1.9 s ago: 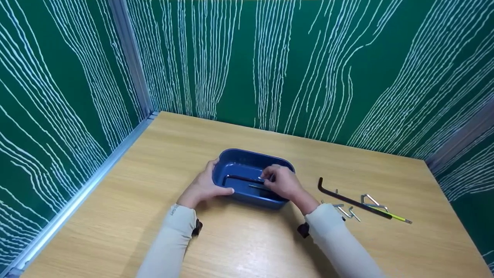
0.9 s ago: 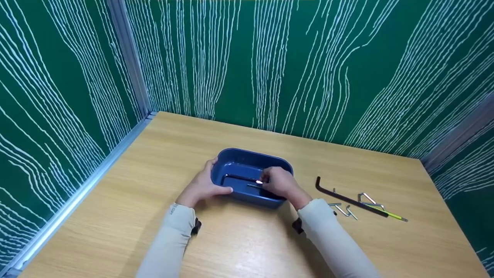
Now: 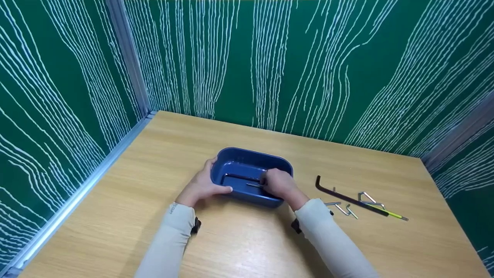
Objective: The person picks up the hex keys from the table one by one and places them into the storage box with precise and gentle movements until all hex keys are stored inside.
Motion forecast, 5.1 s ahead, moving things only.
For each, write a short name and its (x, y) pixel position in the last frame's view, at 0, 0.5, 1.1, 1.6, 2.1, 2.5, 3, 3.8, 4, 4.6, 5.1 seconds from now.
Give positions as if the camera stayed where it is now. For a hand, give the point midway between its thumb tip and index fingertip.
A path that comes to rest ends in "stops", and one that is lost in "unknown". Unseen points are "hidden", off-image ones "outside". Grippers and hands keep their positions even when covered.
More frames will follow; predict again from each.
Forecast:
small silver hex key: (333, 203) (333, 203) (333, 203) (333, 203) (333, 203) (333, 203) (329, 203) (324, 203) (323, 202) (314, 191) (299, 182)
right hand: (272, 182) (272, 183) (269, 175) (279, 168) (295, 168) (308, 176) (320, 189) (333, 203) (332, 202) (323, 191) (307, 183)

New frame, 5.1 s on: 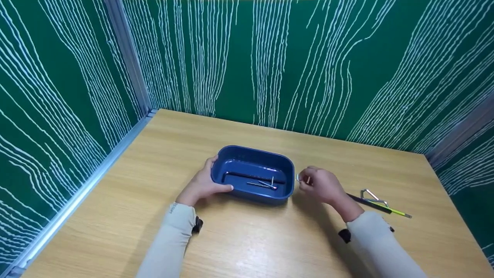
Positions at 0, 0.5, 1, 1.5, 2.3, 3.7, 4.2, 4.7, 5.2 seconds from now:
small silver hex key: (300, 180) (277, 170) (260, 175) (255, 180) (253, 186) (254, 187) (260, 188) stops
right hand: (309, 181) (287, 172) (269, 176) (263, 180) (261, 184) (260, 179) (263, 175) (274, 174) (282, 173)

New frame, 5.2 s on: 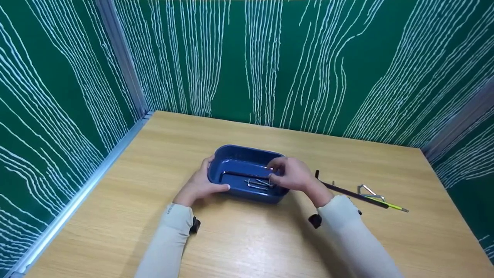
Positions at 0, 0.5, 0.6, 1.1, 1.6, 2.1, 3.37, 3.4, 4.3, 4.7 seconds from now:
small silver hex key: (341, 204) (341, 204) (341, 204) (341, 204) (341, 204) hidden (336, 203) (336, 203) (320, 188) (314, 182)
right hand: (278, 171) (288, 172) (292, 173) (308, 175) (323, 180) (335, 190) (348, 204) (347, 204) (331, 188) (325, 183)

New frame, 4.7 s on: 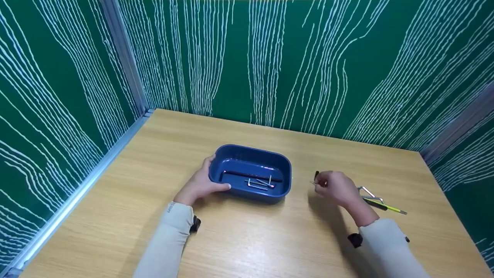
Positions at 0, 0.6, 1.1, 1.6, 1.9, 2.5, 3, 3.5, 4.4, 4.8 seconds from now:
small silver hex key: (314, 183) (299, 177) (281, 176) (266, 175) (262, 175) (254, 176) (254, 181) (254, 183) (258, 184) (258, 184)
right hand: (325, 185) (309, 178) (291, 176) (277, 174) (274, 174) (266, 177) (266, 180) (267, 181) (264, 175) (266, 167)

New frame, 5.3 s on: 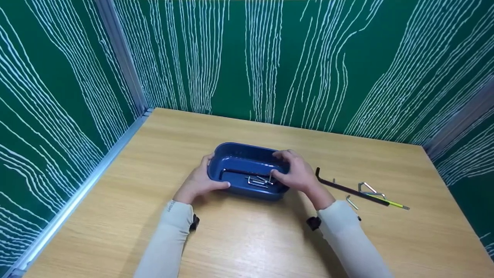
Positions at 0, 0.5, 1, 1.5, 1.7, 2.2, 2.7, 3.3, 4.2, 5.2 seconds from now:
small silver hex key: (351, 202) hidden hidden hidden hidden (349, 201) (348, 201) (332, 184) (296, 167) (258, 171)
right hand: (282, 161) (300, 165) (320, 172) (342, 183) (348, 188) (360, 202) (359, 201) (344, 188) (308, 169) (270, 170)

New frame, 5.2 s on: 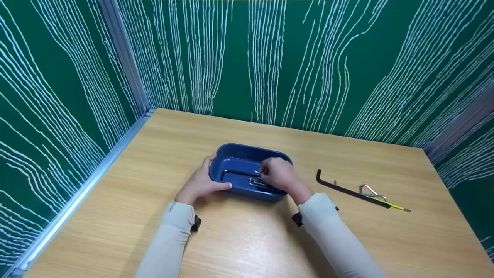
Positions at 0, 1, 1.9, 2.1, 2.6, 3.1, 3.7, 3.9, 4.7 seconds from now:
small silver hex key: (259, 172) (246, 183) stops
right hand: (271, 172) (257, 181) (257, 180) (257, 177) (259, 172) (283, 161) (318, 157) (323, 157) (348, 161)

